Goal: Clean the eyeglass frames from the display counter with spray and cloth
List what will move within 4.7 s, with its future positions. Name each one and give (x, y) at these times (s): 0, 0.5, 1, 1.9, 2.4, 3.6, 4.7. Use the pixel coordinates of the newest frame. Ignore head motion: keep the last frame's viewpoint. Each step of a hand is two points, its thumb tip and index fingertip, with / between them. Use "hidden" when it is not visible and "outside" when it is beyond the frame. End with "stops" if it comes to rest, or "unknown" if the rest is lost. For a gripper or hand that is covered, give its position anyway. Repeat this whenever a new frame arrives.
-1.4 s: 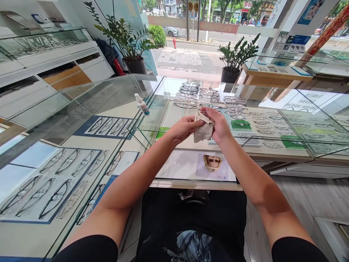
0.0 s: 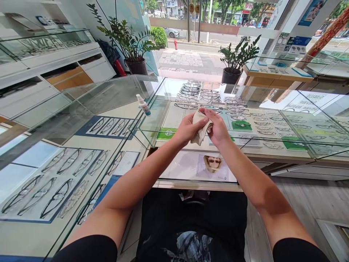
beige cleaning cloth: (201, 127) (199, 127) (201, 125) (201, 123) (200, 126) (191, 119) (190, 118)
thin-framed eyeglasses: hidden hidden (208, 119) (208, 118) (208, 118) (200, 114) (199, 116)
left hand: (211, 118)/(207, 118) (207, 115)/(204, 118) (211, 122)/(209, 120) (210, 122)/(205, 122) (202, 111)/(201, 120) (198, 109)/(197, 112) (201, 113)/(197, 113)
right hand: (205, 109)/(201, 110) (204, 109)/(196, 112) (206, 108)/(203, 112) (206, 106)/(204, 111) (207, 106)/(204, 111) (196, 115)/(197, 122) (195, 120)/(198, 126)

